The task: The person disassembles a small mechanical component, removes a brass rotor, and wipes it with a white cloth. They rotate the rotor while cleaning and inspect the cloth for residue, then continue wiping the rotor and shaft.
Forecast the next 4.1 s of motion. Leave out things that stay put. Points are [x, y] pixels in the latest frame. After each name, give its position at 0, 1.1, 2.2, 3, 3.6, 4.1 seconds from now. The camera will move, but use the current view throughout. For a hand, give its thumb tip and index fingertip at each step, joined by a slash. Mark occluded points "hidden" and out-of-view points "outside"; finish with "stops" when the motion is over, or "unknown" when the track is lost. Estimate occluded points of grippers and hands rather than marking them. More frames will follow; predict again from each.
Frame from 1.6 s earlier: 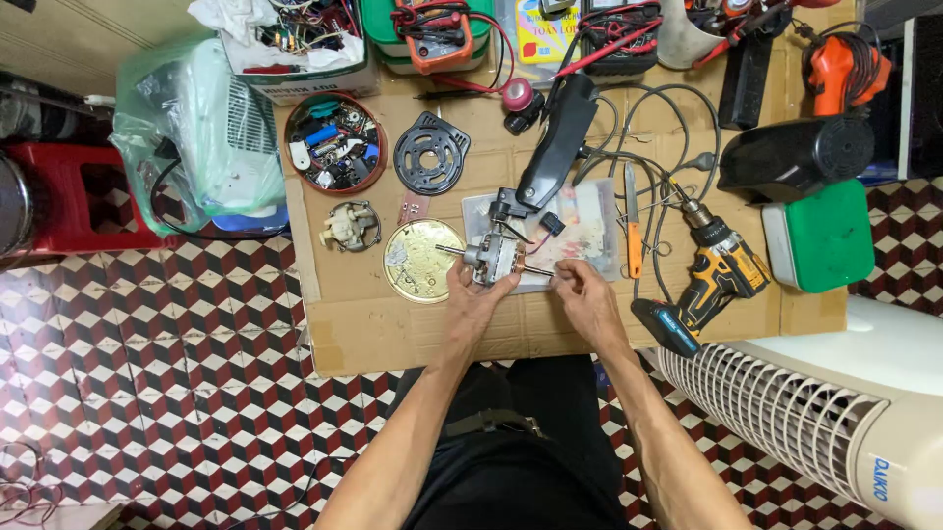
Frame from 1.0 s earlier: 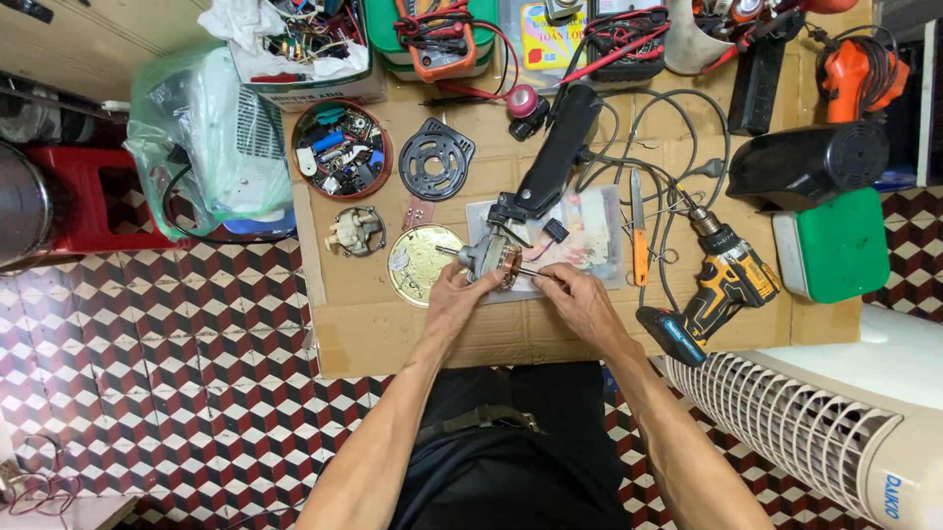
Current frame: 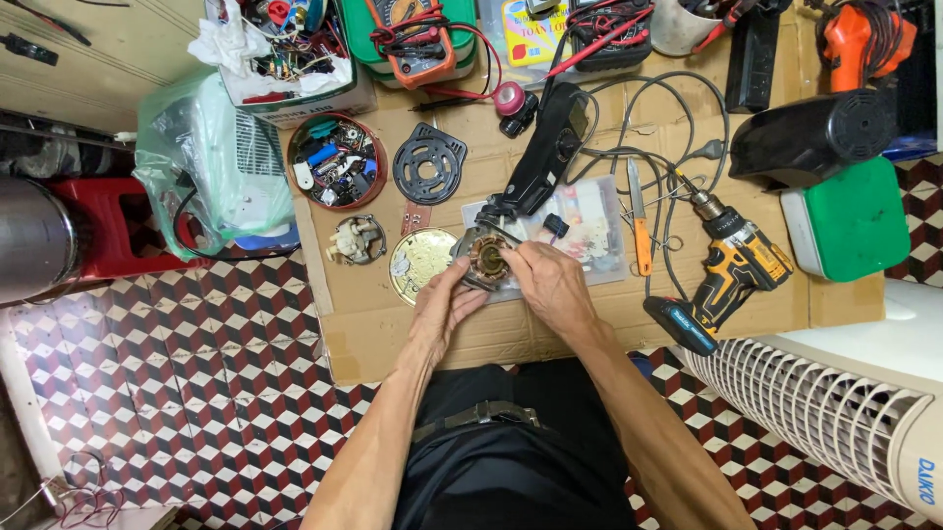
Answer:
grey metal fan motor housing with copper windings: [485, 258] [470, 248] [472, 240] [476, 240] [470, 248] [473, 253]
brass rotor with steel shaft: [491, 261] [470, 248] [472, 240] [478, 241] [475, 247] [478, 251]
left hand: [461, 264]/[468, 270] [440, 248]/[467, 258] [454, 258]/[457, 252] [466, 264]/[468, 255] [455, 270]/[463, 258] [460, 272]/[469, 264]
right hand: [506, 256]/[517, 263] [519, 238]/[520, 238] [485, 261]/[490, 215] [489, 250]/[498, 226] [477, 248]/[492, 244] [478, 249]/[497, 248]

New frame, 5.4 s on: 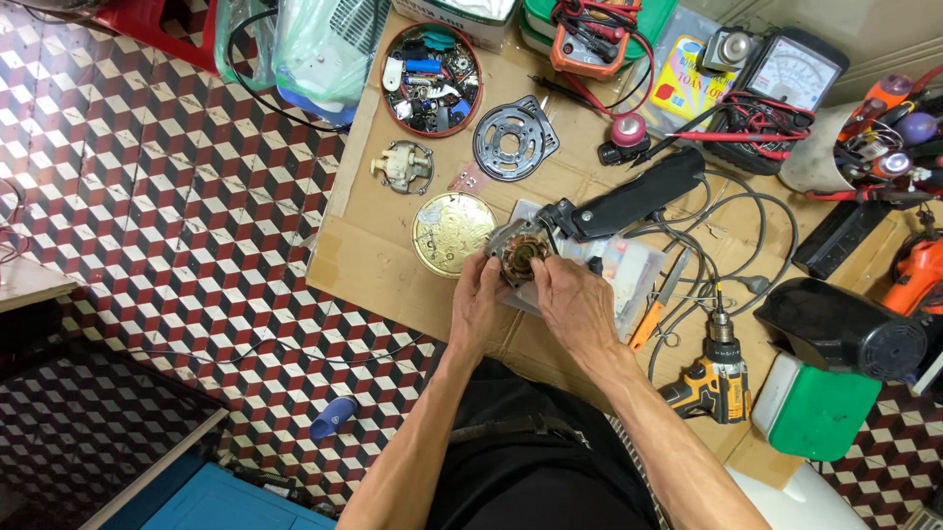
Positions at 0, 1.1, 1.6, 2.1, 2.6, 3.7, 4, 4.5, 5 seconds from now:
grey metal fan motor housing with copper windings: [519, 252] [529, 278] [530, 278] [533, 277] [536, 278] [541, 282] [556, 291] [571, 297] [561, 292]
brass rotor with steel shaft: [523, 258] [531, 282] [534, 279] [537, 278] [538, 278] [544, 283] [557, 292] stops
left hand: [491, 262]/[497, 250] [492, 256]/[500, 253] [493, 244]/[507, 250] [494, 241]/[508, 244] [499, 236]/[506, 244] [498, 239]/[507, 251] [517, 247]/[519, 260] [552, 258]/[538, 264] [523, 242]/[519, 259]
right hand: [535, 265]/[551, 279] [537, 319]/[571, 272] [517, 310]/[564, 255] [517, 308]/[561, 257] [521, 310]/[570, 264] [537, 315]/[573, 262] [537, 327]/[588, 273] [546, 329]/[601, 279] [543, 328]/[597, 275]

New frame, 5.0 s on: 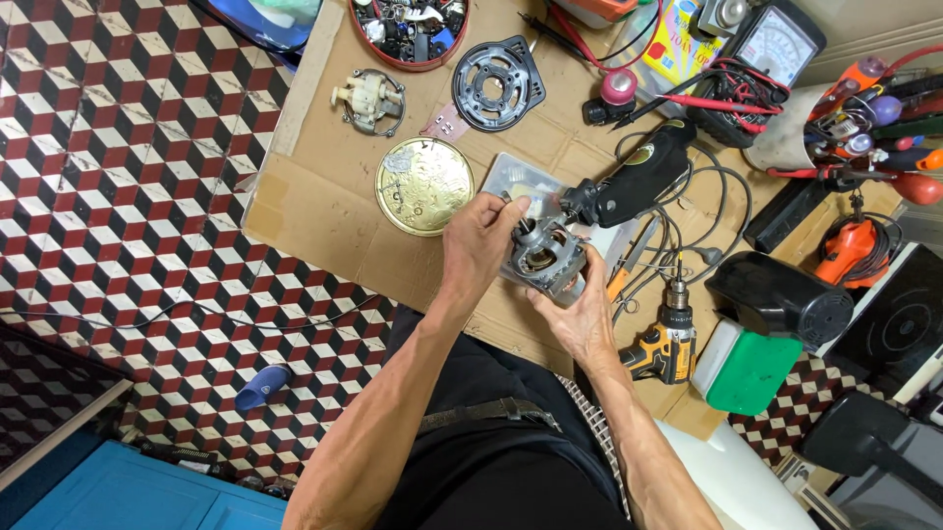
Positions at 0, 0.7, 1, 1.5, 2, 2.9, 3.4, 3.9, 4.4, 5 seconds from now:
grey metal fan motor housing with copper windings: [548, 259] [546, 255] [545, 256] [545, 257] [548, 262] [533, 241] [531, 237] [529, 234] [522, 232] [502, 209]
brass rotor with steel shaft: [548, 259] [546, 255] [545, 256] [545, 257] [545, 258] [534, 242] [530, 241] [528, 238] [521, 236] hidden
left hand: [523, 203]/[514, 221] [521, 202]/[509, 223] [513, 198]/[507, 218] [513, 200]/[504, 219] [536, 213]/[518, 225] [490, 192]/[485, 193] [475, 188]/[473, 192] [483, 188]/[481, 196] [480, 196]/[479, 200] [473, 197]/[482, 193]
right hand: [528, 295]/[585, 244] [532, 295]/[585, 239] [532, 294]/[586, 238] [530, 297]/[583, 236] [530, 300]/[583, 244] [516, 277]/[569, 218] [515, 268]/[561, 212] [513, 265]/[559, 210] [510, 264]/[551, 209] [494, 231]/[532, 188]

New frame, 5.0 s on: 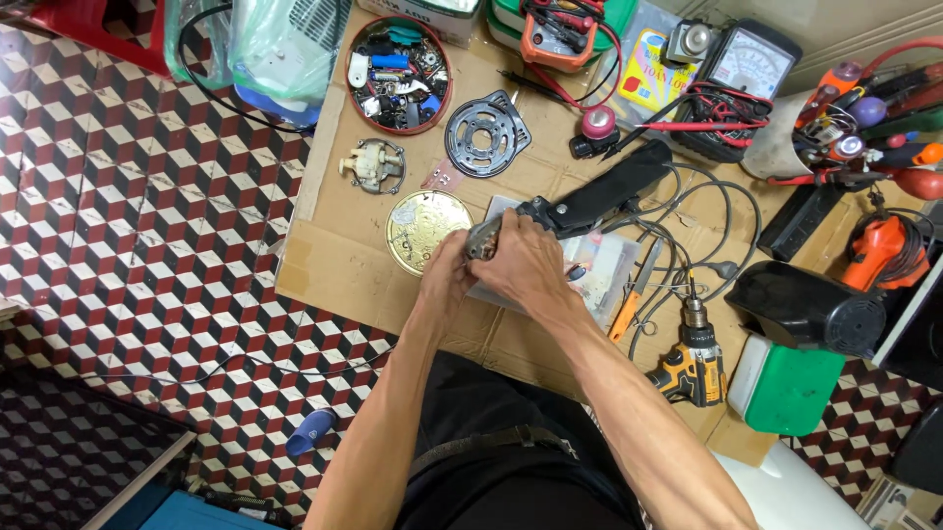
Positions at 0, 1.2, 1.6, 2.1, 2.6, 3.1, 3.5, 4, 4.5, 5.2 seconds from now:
grey metal fan motor housing with copper windings: [488, 241] [501, 233] [503, 229] [505, 233] [504, 233] [506, 233] [507, 233] [507, 235] [510, 244] [510, 266]
brass rotor with steel shaft: hidden [501, 233] [503, 229] [505, 233] [504, 233] [506, 233] [507, 233] [507, 235] [518, 247] [516, 273]
left hand: [460, 234]/[473, 230] [477, 230]/[483, 223] [477, 237]/[480, 225] [492, 260]/[484, 233] [493, 260]/[486, 234] [493, 261]/[486, 235] [489, 251]/[484, 235] [487, 248]/[487, 232] [503, 262]/[483, 232] [518, 297]/[486, 252]
right hand: [479, 262]/[511, 219] [540, 240]/[532, 211] [527, 247]/[532, 219] [526, 260]/[539, 215] [524, 259]/[535, 223] [523, 259]/[542, 212] [519, 257]/[537, 210] [519, 259]/[537, 213] [531, 283]/[541, 234] [551, 284]/[529, 298]

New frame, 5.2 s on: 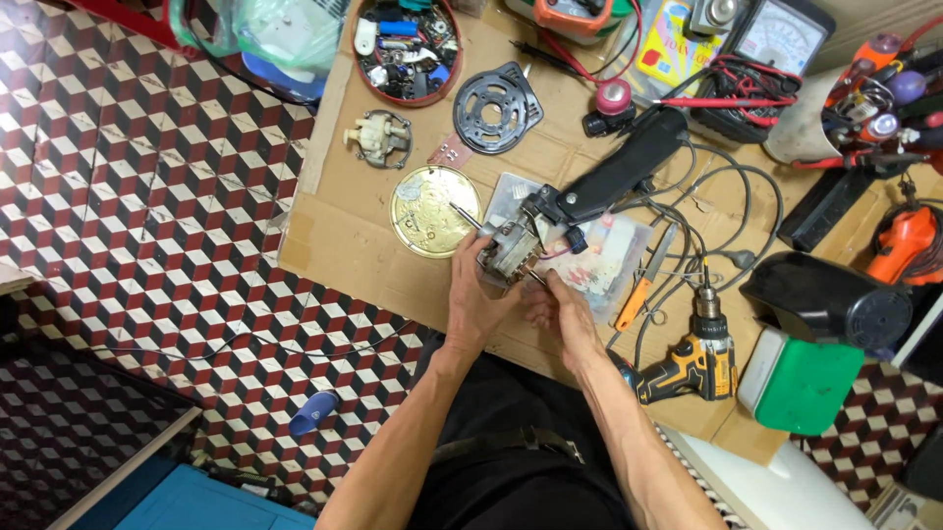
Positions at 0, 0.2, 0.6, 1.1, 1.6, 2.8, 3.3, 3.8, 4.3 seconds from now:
brass rotor with steel shaft: [517, 261] [518, 262] [520, 267] [519, 265] [524, 267] [544, 277] [541, 280] [558, 293] [628, 346]
right hand: [553, 273]/[530, 288] [544, 274]/[531, 287] [559, 274]/[547, 305] [551, 285]/[540, 303] [564, 284]/[561, 313] [525, 293]/[551, 259] [541, 280]/[532, 273] [546, 308]/[559, 286] [618, 354]/[631, 335]

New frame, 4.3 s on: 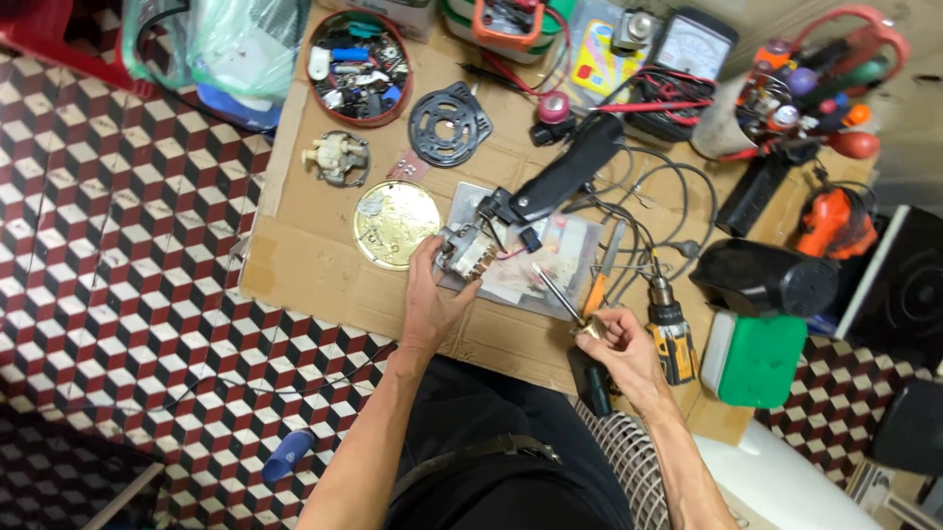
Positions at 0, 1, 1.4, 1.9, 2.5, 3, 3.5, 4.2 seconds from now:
grey metal fan motor housing with copper windings: [467, 252] [488, 257] stops
brass rotor with steel shaft: [591, 331] [494, 403] [417, 411] [392, 392] [446, 384] [438, 368] [440, 343] [484, 310]
left hand: [476, 283]/[438, 235] [405, 339]/[440, 297] [367, 353]/[415, 336] [351, 318]/[387, 324] [333, 283]/[395, 272] [352, 278]/[402, 263] [346, 260]/[374, 242] outside
right hand: [582, 340]/[592, 321] [466, 431]/[524, 388] [390, 431]/[451, 400] [399, 406]/[413, 360] [478, 400]/[445, 361] [468, 380]/[439, 351] [470, 350]/[441, 322] [513, 316]/[485, 299]

